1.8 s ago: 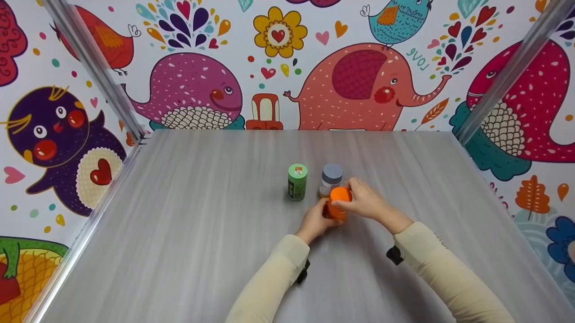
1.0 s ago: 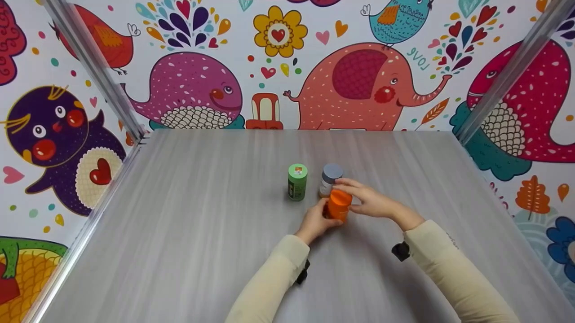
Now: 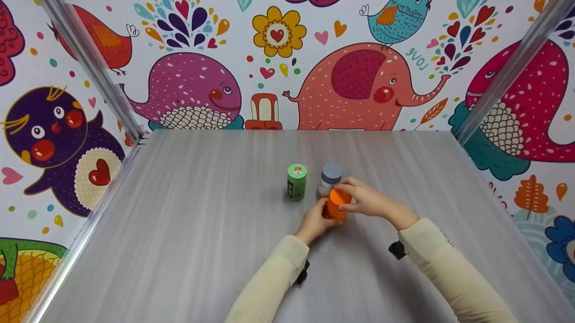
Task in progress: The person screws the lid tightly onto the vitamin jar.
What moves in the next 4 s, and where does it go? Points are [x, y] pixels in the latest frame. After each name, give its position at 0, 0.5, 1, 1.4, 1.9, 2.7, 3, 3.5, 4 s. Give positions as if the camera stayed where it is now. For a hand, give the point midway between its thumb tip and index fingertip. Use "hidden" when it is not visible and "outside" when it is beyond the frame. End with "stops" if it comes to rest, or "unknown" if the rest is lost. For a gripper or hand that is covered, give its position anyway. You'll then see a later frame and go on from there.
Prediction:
orange vitamin jar: [338, 205] [337, 206] [337, 206] [338, 205] [338, 206] [338, 206] [337, 206] [343, 204] [362, 190]
orange jar lid: [340, 196] [339, 195] [339, 195] [341, 196] [340, 196] [340, 196] [340, 196] [346, 193] [365, 178]
left hand: [338, 214] [337, 214] [337, 215] [337, 214] [337, 214] [336, 214] [337, 215] [332, 213] [315, 210]
right hand: [336, 203] [336, 201] [335, 201] [337, 201] [337, 201] [336, 202] [335, 203] [341, 199] [361, 183]

